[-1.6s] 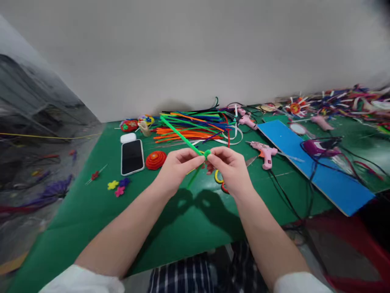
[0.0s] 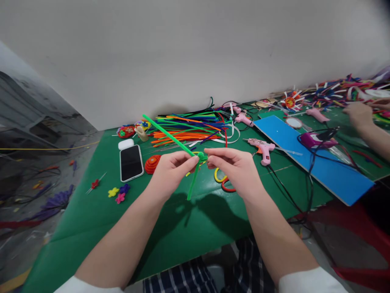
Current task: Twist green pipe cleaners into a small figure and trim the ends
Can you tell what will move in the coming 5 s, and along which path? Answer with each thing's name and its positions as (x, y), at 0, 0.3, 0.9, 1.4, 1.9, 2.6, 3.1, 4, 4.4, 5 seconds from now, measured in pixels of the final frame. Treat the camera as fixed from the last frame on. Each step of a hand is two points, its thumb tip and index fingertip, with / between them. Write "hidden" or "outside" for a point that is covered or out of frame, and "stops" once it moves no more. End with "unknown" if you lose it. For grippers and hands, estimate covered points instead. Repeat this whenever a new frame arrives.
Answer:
green pipe cleaner: (201, 156) (206, 161) (202, 159) (204, 161) (204, 158) (207, 158) (209, 156) (203, 161) (206, 159) (202, 157)
left hand: (200, 159)/(196, 170) (202, 161)/(200, 173) (203, 159)/(202, 159) (207, 166)/(202, 163) (204, 162)/(207, 160) (205, 165)/(205, 166) (203, 172)/(211, 164) (197, 166)/(200, 164) (195, 161)/(197, 159) (197, 158)/(196, 157)
right hand: (209, 158)/(204, 152) (212, 159)/(208, 154) (210, 160)/(213, 158) (211, 160)/(216, 154) (209, 158)/(207, 157) (207, 162)/(208, 161) (208, 156)/(209, 159) (201, 165)/(201, 169) (204, 162)/(206, 164) (202, 160)/(203, 161)

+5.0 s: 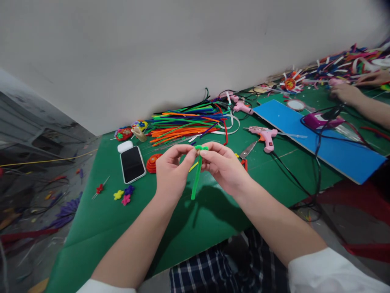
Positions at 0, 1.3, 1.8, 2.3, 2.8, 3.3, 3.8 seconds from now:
left hand: (196, 151)/(195, 150) (201, 157)/(202, 146) (196, 152)/(196, 148) (197, 151)/(194, 150) (201, 154)/(200, 152) (194, 149)/(192, 148) (196, 150)/(193, 149)
right hand: (201, 152)/(203, 153) (205, 149)/(203, 147) (202, 150)/(200, 145) (201, 149)/(200, 149) (203, 151)/(202, 153) unknown

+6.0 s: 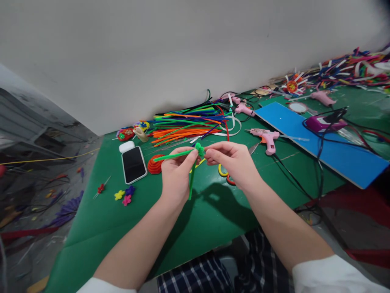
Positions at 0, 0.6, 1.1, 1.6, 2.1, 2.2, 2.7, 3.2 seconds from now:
green pipe cleaner: (200, 150) (201, 149) (201, 150) (203, 152) (204, 154) (204, 153) (204, 151) (209, 149)
left hand: (197, 151)/(194, 151) (199, 153)/(197, 152) (201, 153)/(198, 153) (202, 153)/(199, 153) (205, 155)/(203, 156) (204, 154)/(203, 155) (203, 152)/(203, 152) (211, 159)/(208, 153)
right hand: (207, 152)/(204, 150) (204, 157)/(204, 159) (204, 155)/(204, 155) (208, 152)/(205, 152) (206, 154)/(205, 155) (206, 154)/(204, 155) (206, 154)/(204, 152) (210, 150)/(210, 149)

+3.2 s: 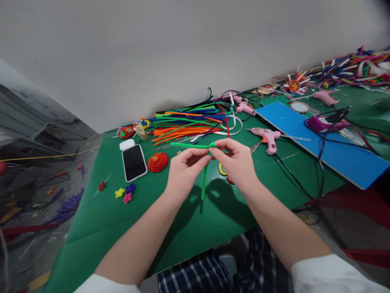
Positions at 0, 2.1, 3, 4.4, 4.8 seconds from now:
left hand: (212, 158)/(209, 152) (169, 233)/(177, 220) (202, 151)/(210, 148) (208, 153)/(210, 151) (206, 148)/(208, 142)
right hand: (211, 149)/(211, 148) (208, 149)/(209, 151) (208, 154)/(208, 155) (211, 156)/(211, 157) (218, 145)/(219, 146)

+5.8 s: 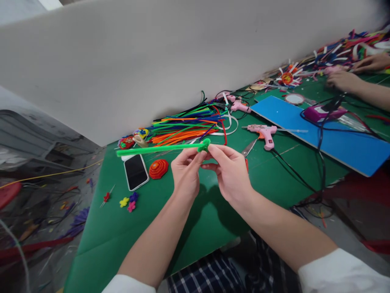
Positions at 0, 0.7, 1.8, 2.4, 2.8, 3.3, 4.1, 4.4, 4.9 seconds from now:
green pipe cleaner: (204, 145) (203, 146) (205, 151) (207, 149) (206, 146) (204, 146) (205, 150) (205, 154) (201, 155)
left hand: (205, 153)/(202, 149) (202, 151)/(199, 151) (208, 154)/(206, 155) (205, 151)/(205, 151) (181, 142)/(194, 143) (202, 157)/(206, 147) (204, 154)/(205, 152) (203, 159)/(206, 158) (199, 162)/(203, 166)
right hand: (211, 146)/(208, 148) (212, 146)/(204, 139) (210, 149)/(211, 155) (210, 148)/(211, 152) (213, 143)/(214, 148) (208, 146)/(210, 151) (211, 151)/(205, 149) (210, 154)/(203, 152) (208, 157)/(203, 159)

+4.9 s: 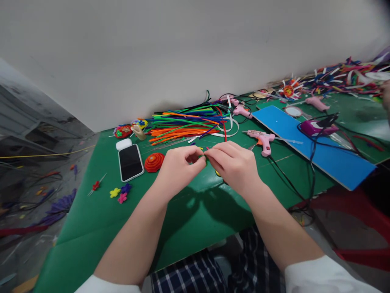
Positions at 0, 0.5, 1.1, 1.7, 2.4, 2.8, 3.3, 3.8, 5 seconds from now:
green pipe cleaner: (205, 152) (207, 153) (204, 146) (209, 146) (210, 144) (210, 146) stops
left hand: (203, 159)/(205, 163) (205, 155)/(207, 159) (202, 148)/(202, 149) (205, 152)/(209, 145) (210, 150)/(207, 141) (213, 153)/(203, 142) (216, 154)/(203, 142) (212, 156)/(203, 152) (216, 156)/(212, 148)
right hand: (212, 155)/(207, 156) (213, 154)/(207, 154) (210, 154)/(203, 147) (214, 147)/(214, 146) (214, 147)/(213, 142) (215, 149)/(212, 146) (214, 149)/(210, 146) (218, 153)/(210, 152) (219, 148)/(218, 150)

